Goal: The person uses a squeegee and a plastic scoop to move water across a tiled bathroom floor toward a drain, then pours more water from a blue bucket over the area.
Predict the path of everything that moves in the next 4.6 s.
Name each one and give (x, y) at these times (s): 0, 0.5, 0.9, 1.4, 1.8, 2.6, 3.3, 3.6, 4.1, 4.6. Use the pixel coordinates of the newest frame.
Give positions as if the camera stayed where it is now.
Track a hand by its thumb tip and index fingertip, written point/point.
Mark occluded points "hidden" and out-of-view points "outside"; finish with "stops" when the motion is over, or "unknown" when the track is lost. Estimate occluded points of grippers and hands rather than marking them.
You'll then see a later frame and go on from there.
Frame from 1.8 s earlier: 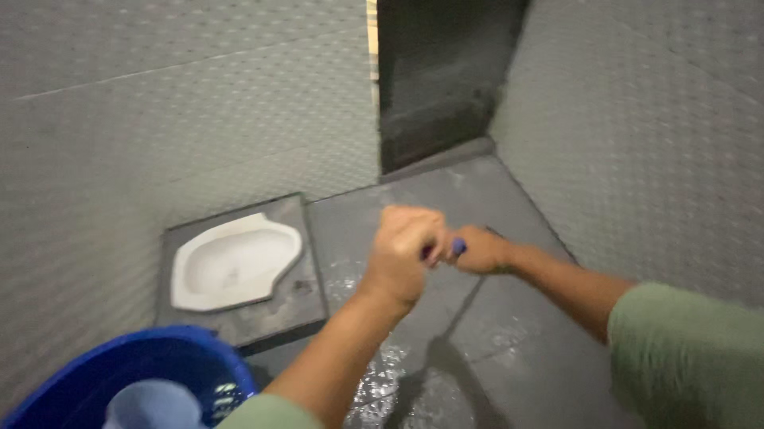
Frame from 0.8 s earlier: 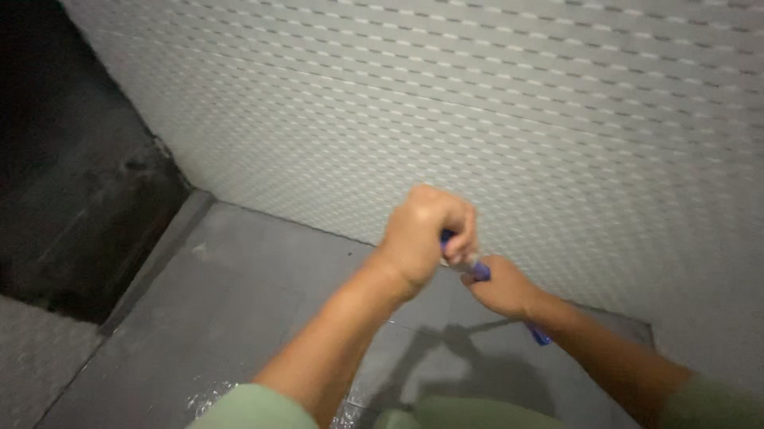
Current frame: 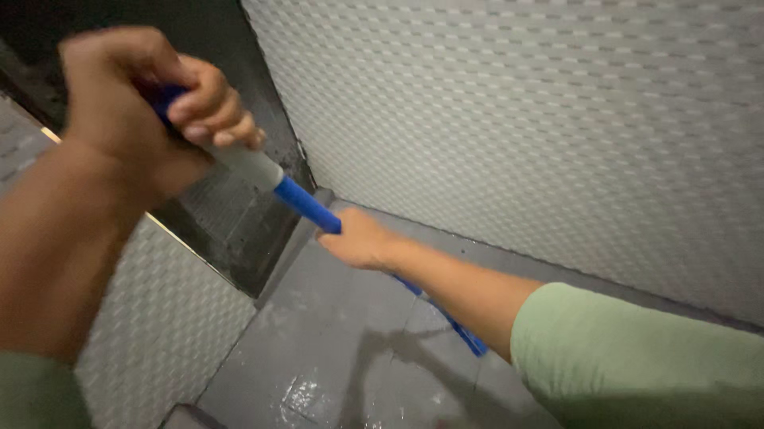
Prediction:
blue long-handled squeegee: (343, 231) (679, 285) (627, 271) (564, 255) (281, 240) (748, 417) (637, 310) (390, 217) (459, 222) outside
left hand: (195, 66)/(180, 112) (679, 192)/(656, 221) outside (527, 185)/(498, 207) (103, 182)/(103, 215) outside/(748, 376) (626, 231)/(588, 245) (297, 136)/(275, 159) (400, 105)/(387, 132) outside
right hand: (325, 238)/(331, 243) (618, 288)/(625, 298) outside (525, 264)/(527, 272) (288, 252)/(295, 252) (676, 400)/(674, 404) (588, 313)/(588, 322) (380, 230)/(385, 234) (445, 236)/(453, 244) outside

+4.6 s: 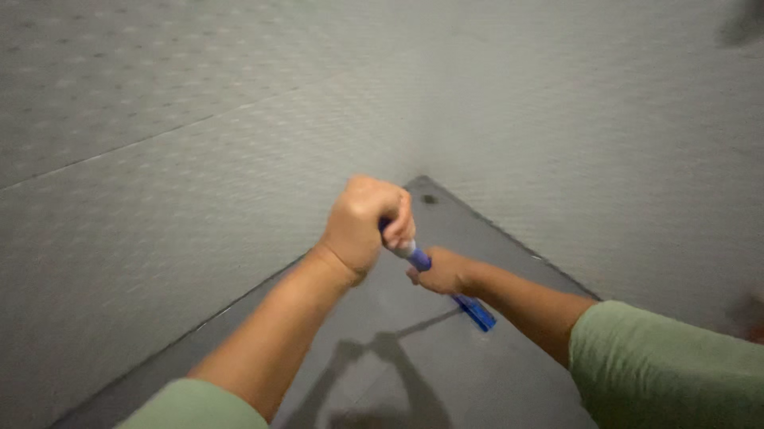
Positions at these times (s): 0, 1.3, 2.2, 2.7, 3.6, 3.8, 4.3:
blue long-handled squeegee: (426, 266) (331, 190) (464, 237) (466, 359) (600, 332) (532, 213) (559, 167)
left hand: (398, 215)/(381, 238) (202, 50)/(198, 106) (438, 156)/(423, 172) (411, 244)/(365, 270) (627, 273)/(612, 274) (547, 93)/(515, 110) (550, 53)/(530, 80)
right hand: (408, 279)/(416, 286) (322, 220)/(332, 229) (459, 260)/(465, 268) (449, 365)/(450, 363) (564, 346)/(571, 336) (501, 240)/(508, 245) (532, 196)/(535, 205)

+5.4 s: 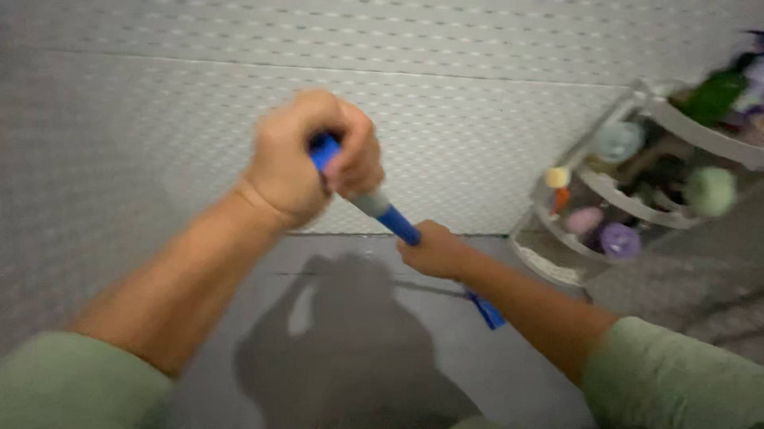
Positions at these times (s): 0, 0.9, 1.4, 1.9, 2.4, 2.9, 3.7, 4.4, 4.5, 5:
blue long-handled squeegee: (415, 238) (343, 170) (492, 168) (359, 204) (63, 264) (331, 305) (406, 400) outside outside outside
left hand: (340, 106)/(320, 166) outside/(197, 27) (470, 23)/(450, 62) (260, 78)/(244, 110) outside (157, 165)/(156, 219) (317, 388)/(294, 406) outside outside outside
right hand: (399, 247)/(410, 260) (332, 191)/(344, 206) (469, 189)/(476, 206) (360, 223)/(370, 234) (108, 264)/(135, 277) (333, 292)/(344, 303) (408, 361)/(416, 372) (54, 402)/(82, 409) (103, 400)/(127, 408) outside

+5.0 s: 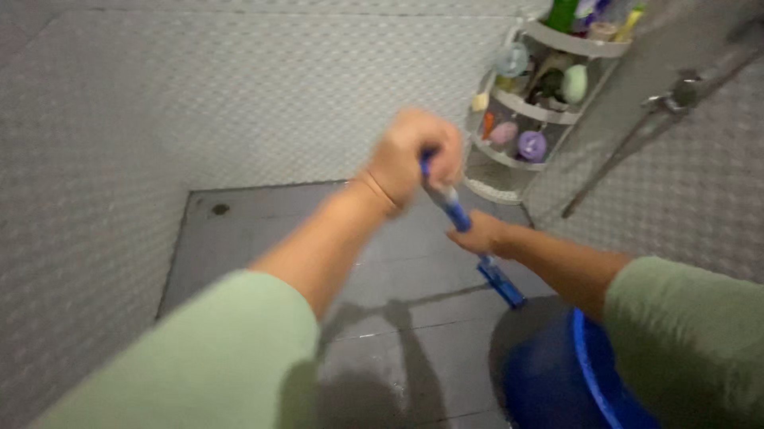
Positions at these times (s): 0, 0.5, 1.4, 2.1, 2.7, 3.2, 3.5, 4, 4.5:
blue long-handled squeegee: (464, 226) (471, 279) (59, 321) (519, 285) (277, 252) (112, 171) (245, 161) (481, 187) (315, 139)
left hand: (442, 141)/(423, 170) (468, 256)/(442, 269) outside (552, 249)/(529, 280) (131, 142)/(112, 186) outside outside/(71, 41) (464, 113)/(455, 144) outside/(205, 46)
right hand: (448, 236)/(460, 245) (456, 277)/(452, 276) (117, 317)/(138, 321) (495, 283)/(497, 281) (285, 260)/(293, 259) (126, 193)/(143, 188) (250, 183)/(261, 178) (470, 212)/(472, 209) (311, 168)/(321, 169)

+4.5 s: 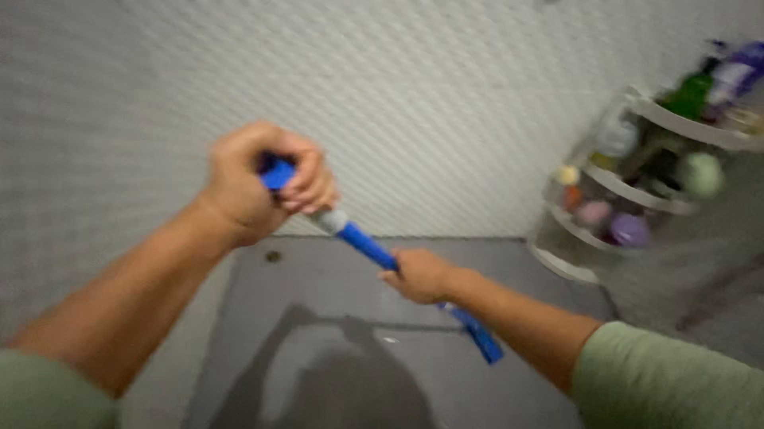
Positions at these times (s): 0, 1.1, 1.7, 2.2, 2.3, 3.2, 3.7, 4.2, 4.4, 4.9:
blue long-handled squeegee: (394, 266) (469, 178) (443, 157) (201, 158) (181, 148) (482, 187) (467, 215) (290, 136) (311, 137) (467, 281)
left hand: (288, 131)/(284, 182) (412, 64)/(413, 104) (396, 70)/(392, 104) outside/(9, 39) outside (433, 70)/(432, 107) (419, 119)/(411, 149) outside/(196, 29) outside/(230, 27) (477, 91)/(452, 127)
right hand: (382, 275)/(392, 272) (454, 197)/(458, 202) (437, 184)/(444, 189) (211, 181)/(220, 179) (194, 176)/(206, 173) (478, 209)/(488, 210) (468, 243)/(479, 242) (297, 160)/(311, 167) (315, 160)/(331, 165) (468, 287)/(482, 293)

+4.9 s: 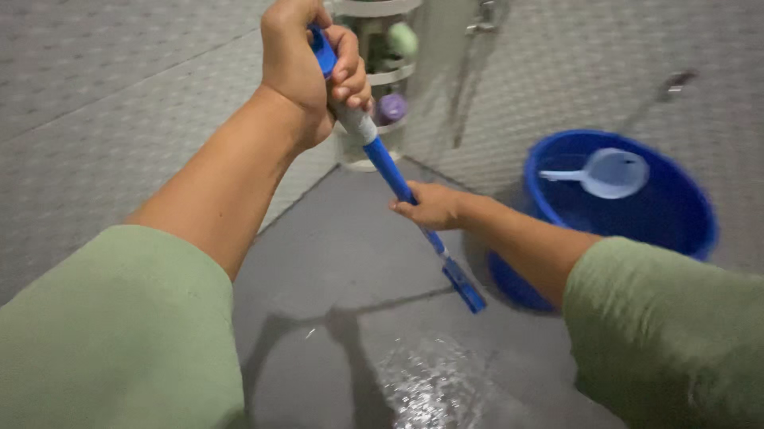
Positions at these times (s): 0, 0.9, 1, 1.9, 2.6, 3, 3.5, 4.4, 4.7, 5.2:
blue long-handled squeegee: (409, 199) (392, 205) (328, 171) (521, 278) outside (599, 316) (267, 125) (463, 202) (376, 157) (163, 83)
left hand: (319, 10)/(317, 66) outside/(272, 49) outside (495, 98)/(479, 139) outside (616, 115)/(571, 155) outside (428, 49)/(401, 69) outside/(283, 24) outside
right hand: (391, 212)/(399, 208) (380, 216)/(390, 215) (325, 184)/(338, 186) (496, 288)/(508, 291) outside (557, 318)/(571, 319) (270, 142)/(290, 144) (455, 222)/(469, 225) (376, 184)/(392, 186) (188, 121)/(207, 124)

